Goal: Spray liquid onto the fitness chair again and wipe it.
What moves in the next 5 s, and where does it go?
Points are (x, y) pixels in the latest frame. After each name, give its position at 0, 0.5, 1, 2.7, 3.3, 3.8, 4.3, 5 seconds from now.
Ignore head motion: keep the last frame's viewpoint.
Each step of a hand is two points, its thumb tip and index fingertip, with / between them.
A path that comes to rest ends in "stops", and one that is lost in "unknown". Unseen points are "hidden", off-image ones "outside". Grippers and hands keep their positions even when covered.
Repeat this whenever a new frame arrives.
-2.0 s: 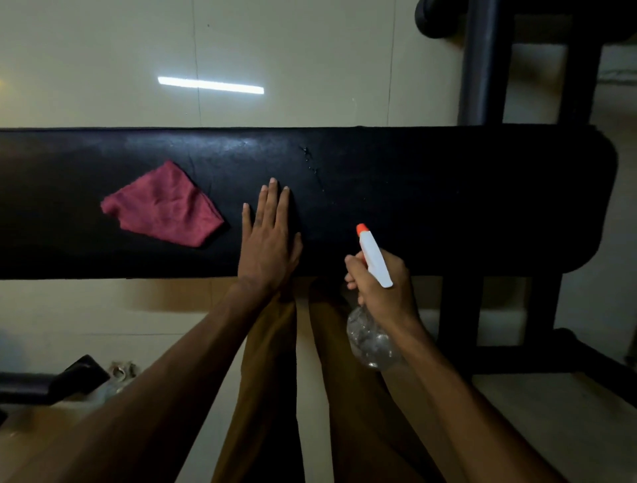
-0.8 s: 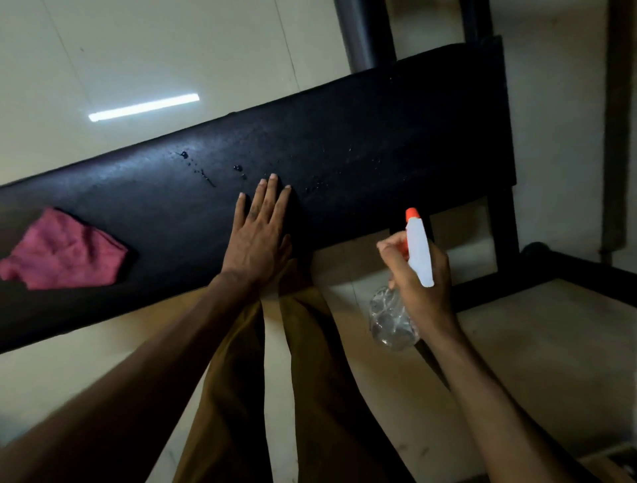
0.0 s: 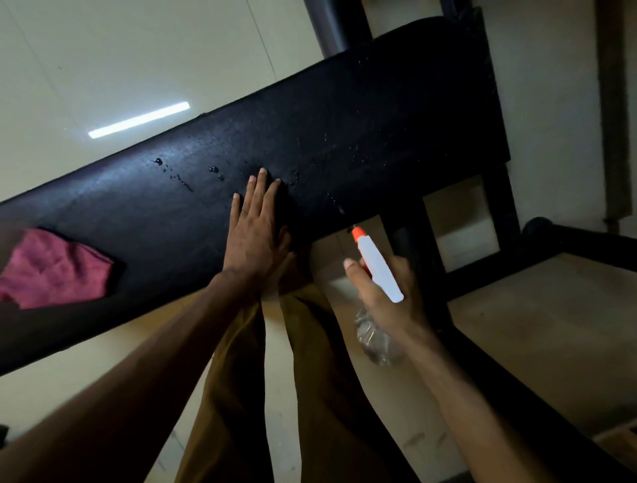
clear spray bottle with white and orange trigger: (379, 303) (425, 298) (458, 272) (280, 261) (25, 318) (7, 310) outside outside
pink rag: (54, 270) (54, 270) (54, 270) (54, 270) (54, 270) (54, 270) (46, 274) (97, 233)
left hand: (285, 225)/(272, 177) (285, 227)/(274, 178) (284, 226)/(274, 177) (159, 295)/(141, 251) (47, 379)/(25, 358) (68, 370)/(52, 340) (84, 349)/(69, 319) (119, 326)/(100, 292)
right hand: (346, 263)/(356, 280) (411, 242)/(407, 251) (470, 206)/(456, 214) (189, 266)/(186, 269) outside outside (62, 278)/(71, 230) (123, 241)/(125, 226)

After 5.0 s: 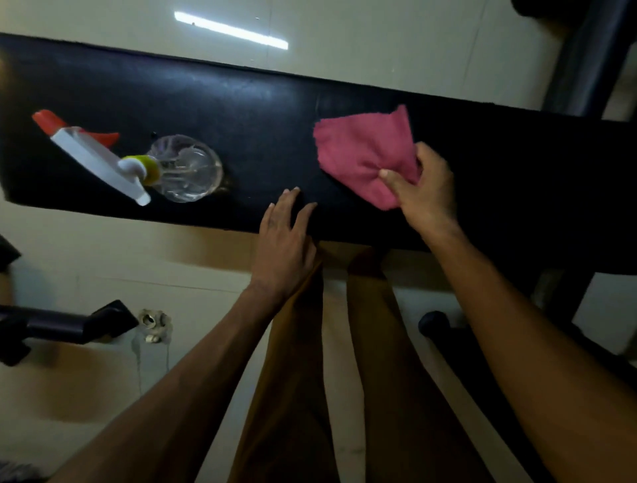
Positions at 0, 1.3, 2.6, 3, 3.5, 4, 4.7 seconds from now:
pink rag: (366, 154) (488, 140) (617, 245) outside outside outside outside
left hand: (307, 240)/(308, 201) (386, 196)/(388, 152) (508, 212)/(532, 167) (507, 211)/(535, 167) (506, 212)/(534, 168) (489, 208)/(517, 162) (488, 209)/(497, 162)
right hand: (382, 174)/(394, 163) (440, 149)/(444, 115) (593, 237)/(623, 235) outside outside (613, 115)/(605, 106) outside

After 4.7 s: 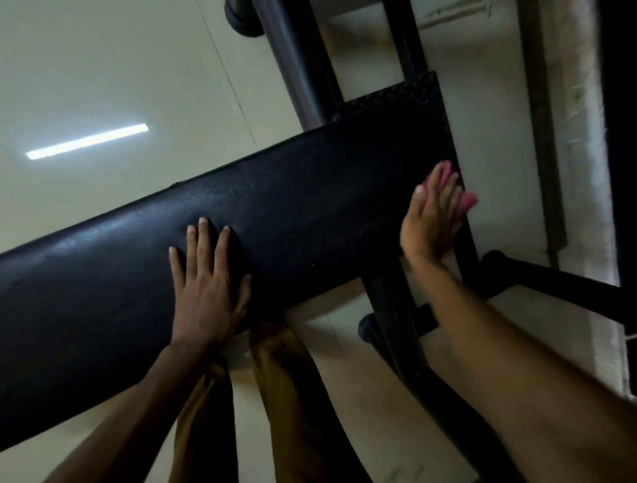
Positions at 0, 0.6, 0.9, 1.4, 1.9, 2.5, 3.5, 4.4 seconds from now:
pink rag: (450, 194) (389, 215) (245, 281) (431, 150) (349, 189) (337, 212) (276, 287) (172, 339)
left hand: (248, 274)/(222, 229) (160, 301)/(131, 258) (160, 333)/(127, 293) (197, 318)/(169, 276) (206, 314)/(170, 277) (202, 309)/(170, 274) (174, 311)/(151, 277) (71, 364)/(23, 330)
right hand: (424, 187)/(442, 168) (355, 205)/(373, 179) (203, 320)/(198, 281) (391, 129)/(411, 107) (320, 224)/(310, 188) (300, 218)/(316, 187) (242, 294)/(252, 262) (151, 370)/(147, 332)

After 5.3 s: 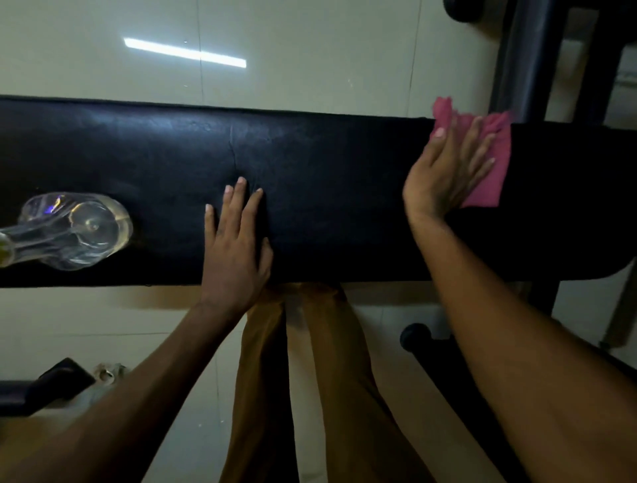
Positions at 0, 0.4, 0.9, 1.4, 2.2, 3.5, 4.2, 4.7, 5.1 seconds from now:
pink rag: (475, 154) (359, 129) (284, 170) (268, 256) (265, 143) (245, 215) (317, 217) (256, 223) (249, 229)
left hand: (264, 238)/(252, 188) (238, 231)/(213, 182) (216, 233)/(186, 188) (200, 273)/(178, 228) (190, 275)/(168, 231) (193, 272)/(149, 230) (215, 237)/(192, 190) (190, 293)/(172, 248) (178, 310)/(151, 269)
right hand: (441, 134)/(455, 118) (332, 137)/(331, 109) (250, 202)/(246, 163) (224, 285)/(228, 246) (220, 156)/(234, 110) (212, 250)/(212, 208) (290, 249)/(293, 206) (228, 262)/(225, 209) (259, 229)/(293, 191)

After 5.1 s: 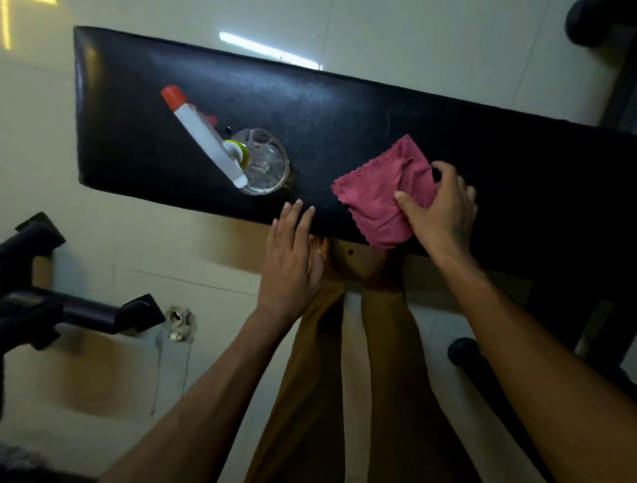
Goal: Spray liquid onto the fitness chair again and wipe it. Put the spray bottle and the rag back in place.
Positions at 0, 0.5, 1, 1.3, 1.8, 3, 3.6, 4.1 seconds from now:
clear spray bottle with white and orange trigger: (237, 153) (237, 153) (242, 154) (206, 177) outside outside outside outside
pink rag: (385, 193) (366, 195) (370, 194) (427, 187) (198, 406) outside outside outside
left hand: (316, 248)/(306, 208) (281, 233)/(259, 198) (265, 166)/(239, 130) (234, 190)/(213, 168) unknown
right hand: (399, 193)/(434, 166) (377, 169)/(389, 165) (378, 194)/(393, 158) (432, 184)/(446, 139) (181, 445)/(140, 272) outside outside outside

